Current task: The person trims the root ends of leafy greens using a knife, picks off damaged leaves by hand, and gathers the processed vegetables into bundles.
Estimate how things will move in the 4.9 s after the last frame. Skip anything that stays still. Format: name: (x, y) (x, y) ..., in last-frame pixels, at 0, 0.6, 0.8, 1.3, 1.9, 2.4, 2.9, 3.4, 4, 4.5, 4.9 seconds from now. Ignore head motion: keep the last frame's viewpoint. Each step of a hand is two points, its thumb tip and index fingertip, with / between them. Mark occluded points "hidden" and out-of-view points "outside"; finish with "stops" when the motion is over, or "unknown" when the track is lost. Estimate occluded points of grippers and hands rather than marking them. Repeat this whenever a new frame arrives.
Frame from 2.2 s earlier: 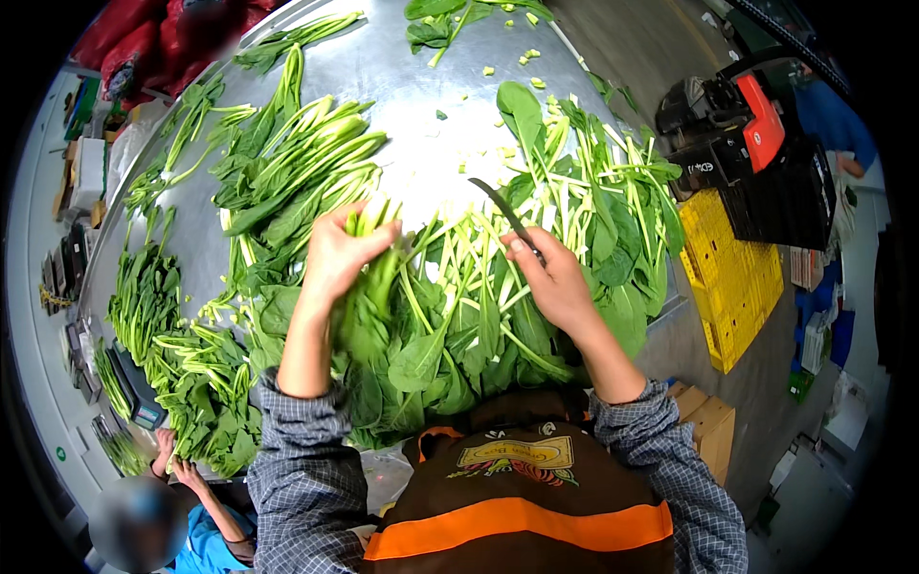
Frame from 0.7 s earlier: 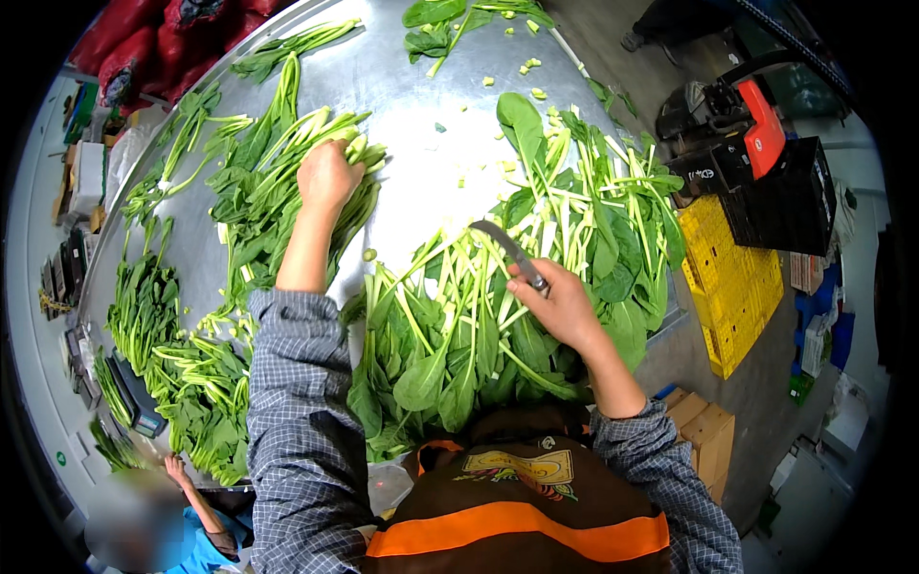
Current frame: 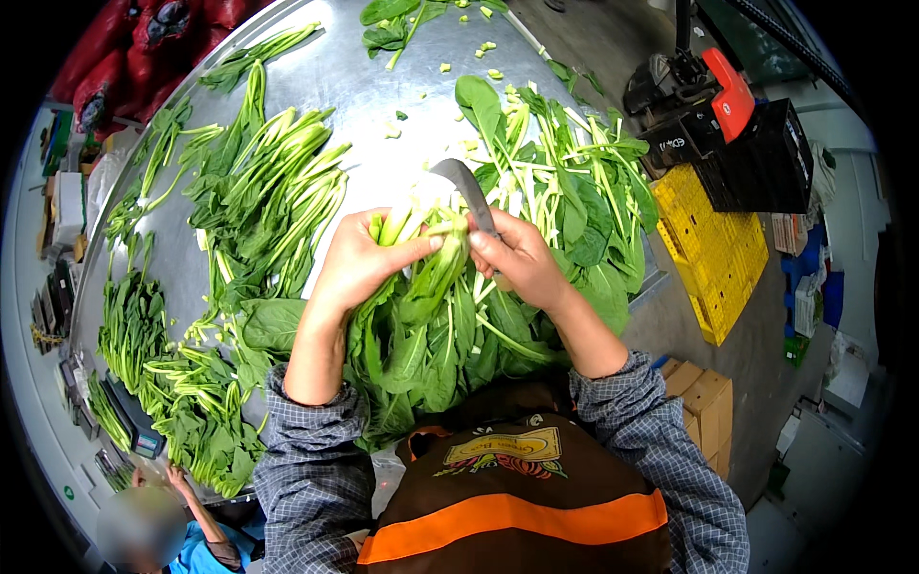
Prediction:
curved knife with wooden handle: (480, 210) (481, 207) (470, 215) (455, 250) (446, 283) (473, 243) (472, 214) (498, 227) (484, 200) (470, 202) (414, 243)
bunch of leafy greens: (402, 287) (424, 292) (425, 290) (410, 319) (391, 332) (287, 236) (342, 268) (396, 311) (298, 310) (252, 398) (232, 426)
left hand: (434, 243)/(429, 228) (450, 256)/(444, 241) (448, 249)/(442, 237) (437, 279)/(429, 263) (409, 322)/(403, 303) (318, 210)/(306, 191) (371, 253)/(356, 227) (428, 294)/(424, 251) (242, 282)/(259, 253) (209, 383)/(209, 356) (204, 415)/(207, 396)
right hand: (468, 240)/(463, 247) (489, 225)/(488, 222) (489, 234)/(488, 228) (474, 259)/(472, 254) (450, 311)/(453, 304) (474, 268)/(482, 257) (483, 236)/(477, 228) (501, 246)/(501, 234) (473, 236)/(485, 209) (457, 240)/(489, 183) (412, 276)/(419, 227)

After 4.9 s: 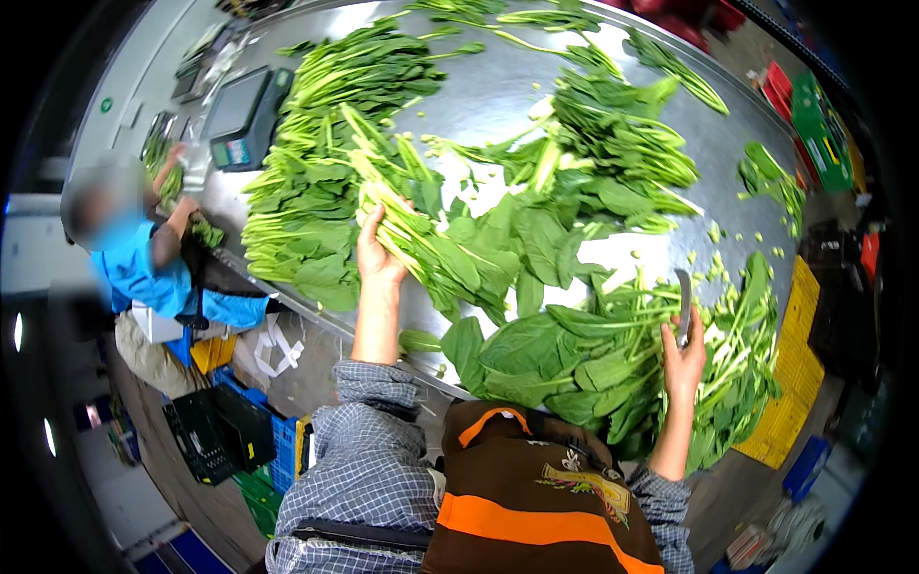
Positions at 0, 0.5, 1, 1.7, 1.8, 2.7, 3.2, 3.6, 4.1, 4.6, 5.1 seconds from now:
curved knife with wooden handle: (685, 311) (675, 325) (683, 329) (726, 321) (719, 323) (724, 332) (722, 340) (716, 332) (741, 324) (735, 331) (729, 345)
bunch of leafy greens: (428, 251) (307, 249) (367, 257) hidden hidden hidden hidden hidden hidden hidden hidden
bunch of leafy greens: hidden hidden hidden (668, 339) (672, 343) (682, 339) (648, 206) (642, 205) (703, 328) (653, 330) (675, 338)
left hand: (377, 206)/(395, 197) (265, 201)/(254, 221) (651, 245)/(654, 236) (711, 318)/(708, 311) (710, 329)/(710, 321) (716, 312)/(718, 310) (688, 205)/(672, 195) (677, 219)/(675, 205) (729, 315)/(727, 311) (695, 304)/(686, 290) (702, 346)/(707, 328)
right hand: (666, 327)/(693, 306) (660, 337)/(675, 321) (671, 344)/(675, 343) (726, 343)/(728, 336) (718, 348)/(718, 341) (715, 343)/(713, 345) (712, 351)/(716, 347) (708, 345)/(710, 341) (740, 339)/(743, 332) (722, 339)/(713, 351) (724, 357)/(718, 359)

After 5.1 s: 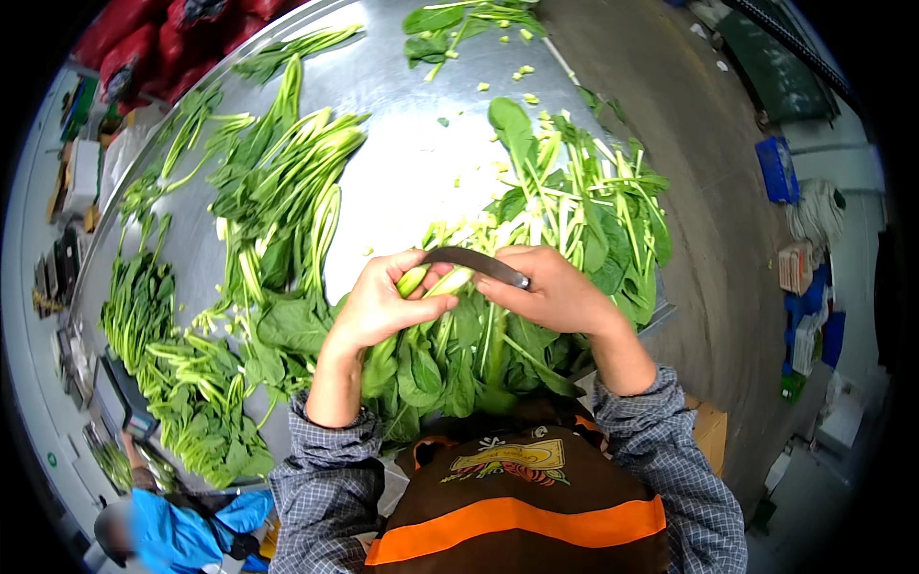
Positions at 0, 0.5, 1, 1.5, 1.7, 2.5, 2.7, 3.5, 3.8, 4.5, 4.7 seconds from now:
curved knife with wooden handle: (485, 265) (503, 251) (482, 228) (511, 236) (494, 190) (491, 263) (470, 274) (464, 291) (407, 293) (322, 318) (345, 317)
bunch of leafy greens: (409, 327) (308, 264) (368, 289) (397, 308) (405, 307) (285, 329) (282, 337) (258, 331) (260, 296) (311, 393) (332, 399)
broad green leaf with stalk: hidden hidden hidden hidden (453, 303) (397, 293) (380, 296) (384, 290) (372, 292) (358, 293) (358, 293)
left hand: (453, 299)/(449, 272) (334, 215)/(312, 207) (406, 254)/(390, 232) (422, 279)/(407, 244) (424, 276)/(404, 239) (221, 326)/(239, 293) (225, 330)/(238, 309) (252, 283)/(245, 277) (264, 244)/(246, 245) (300, 368)/(314, 321) (316, 369)/(334, 320)
right hand: (484, 288)/(489, 288) (505, 274)/(515, 262) (488, 242)/(482, 228) (509, 249)/(504, 235) (482, 227)/(475, 212) (471, 277)/(468, 271) (451, 290)/(449, 283) (447, 309)/(447, 302) (397, 321)/(398, 310) (352, 326)/(339, 315) (373, 329)/(362, 318)

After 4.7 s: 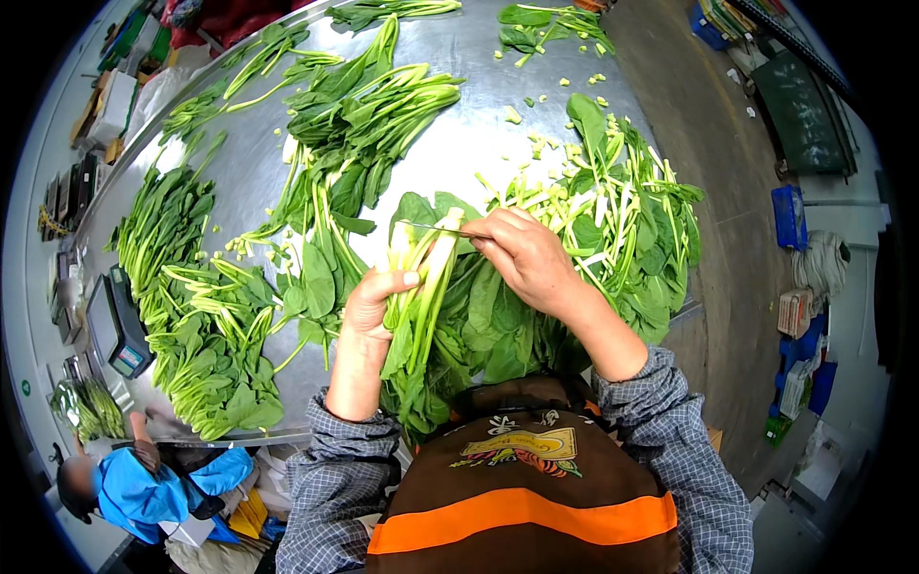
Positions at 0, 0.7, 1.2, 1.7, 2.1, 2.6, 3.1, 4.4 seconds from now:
curved knife with wooden handle: (452, 231) (521, 186) (519, 195) (500, 221) (480, 229) (474, 236) stops
bunch of leafy greens: (416, 316) (389, 286) (285, 347) (206, 385) (201, 391) (201, 391) (201, 391) hidden
small handful of leafy greens: hidden hidden hidden (263, 342) (263, 342) (271, 332) (238, 311) (232, 318)
left hand: (409, 279)/(428, 239) (408, 235)/(393, 227) (246, 318)/(254, 304) (150, 367)/(142, 381) (244, 320)/(227, 325) (281, 325)/(265, 316) (218, 287)/(207, 315) (223, 292)/(207, 309)
right hand: (479, 247)/(470, 234) (495, 220)/(507, 227) (509, 230)/(519, 197) (492, 249)/(497, 240) (474, 258)/(479, 249) (472, 267)/(476, 256) stops

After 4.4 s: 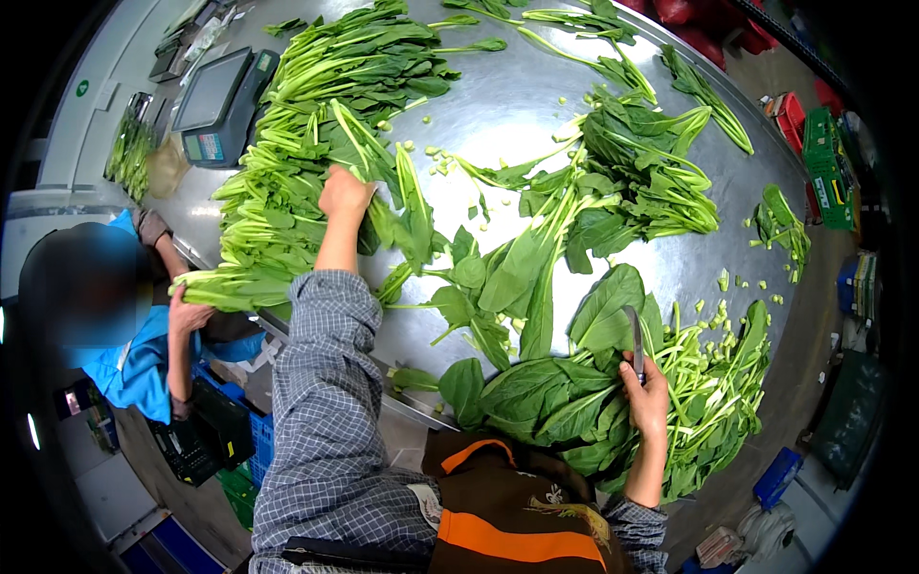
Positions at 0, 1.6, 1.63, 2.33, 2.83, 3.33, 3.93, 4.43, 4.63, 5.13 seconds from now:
curved knife with wooden handle: (638, 349) (654, 345) (654, 345) (670, 359) (630, 370) (635, 366) (680, 351) (680, 384) (678, 367) (684, 373)
bunch of leafy greens: hidden (527, 257) (524, 255) (565, 413) (554, 378) (541, 234) (595, 365) (584, 396) (580, 395) (580, 372)
left hand: (375, 179)/(341, 178) (562, 218)/(543, 191) (559, 224)/(544, 198) (620, 384)/(623, 376) (593, 340)/(594, 334) (581, 205)/(568, 190) (639, 347)/(644, 335) (626, 381)/(632, 375) (622, 369)/(621, 357) (639, 376)/(635, 341)
right hand: (624, 366)/(627, 358) (640, 362)/(641, 356) (639, 364)/(640, 358) (656, 361)/(643, 361) (632, 390)/(634, 387) (628, 387)/(630, 380) (685, 378)/(691, 366) (655, 397)/(660, 375) (657, 385)/(654, 378) (668, 373)/(660, 374)

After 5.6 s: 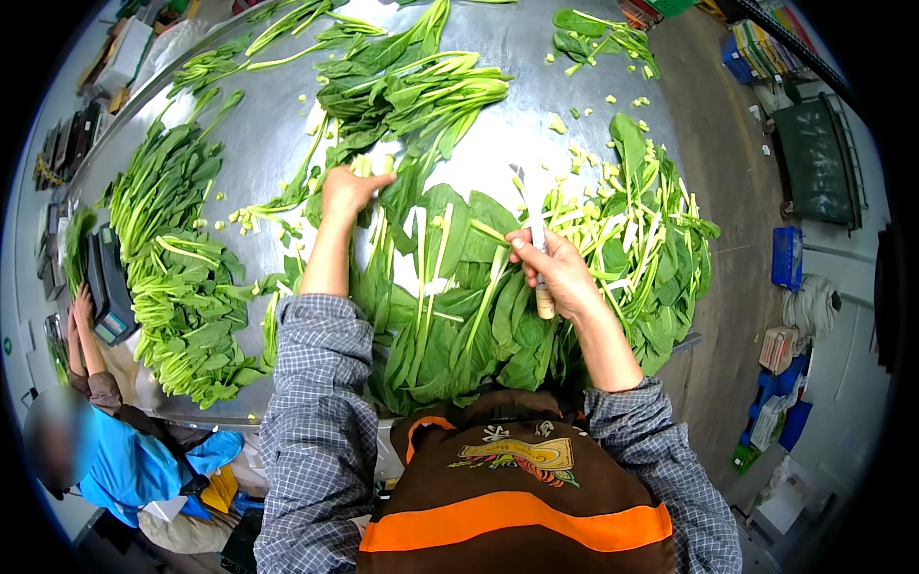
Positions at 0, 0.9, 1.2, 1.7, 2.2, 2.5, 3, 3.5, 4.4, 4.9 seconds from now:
curved knife with wooden handle: (537, 237) (492, 253) (500, 226) (495, 258) (521, 226) (528, 219) (529, 210) (503, 233) (481, 197) (519, 215)
bunch of leafy greens: (370, 237) (426, 326) (445, 340) (301, 321) (368, 254) (375, 244) (343, 296) (427, 298) (434, 311) (308, 287)
left hand: (385, 178)/(360, 186) (433, 283)/(444, 258) (471, 288)/(468, 280) (369, 269)/(339, 250) (415, 212)/(395, 196) (414, 211)/(397, 197) (377, 277)/(363, 260) (460, 275)/(443, 254) (457, 256)/(458, 228) (357, 229)/(325, 204)
right hand: (515, 242)/(509, 241) (503, 267)/(498, 254) (494, 273)/(495, 254) (484, 304)/(483, 296) (498, 226)/(493, 229) (504, 221)/(501, 221) (499, 216)/(502, 222) (482, 246)/(485, 255) (467, 239)/(478, 235) (492, 224)/(509, 237)

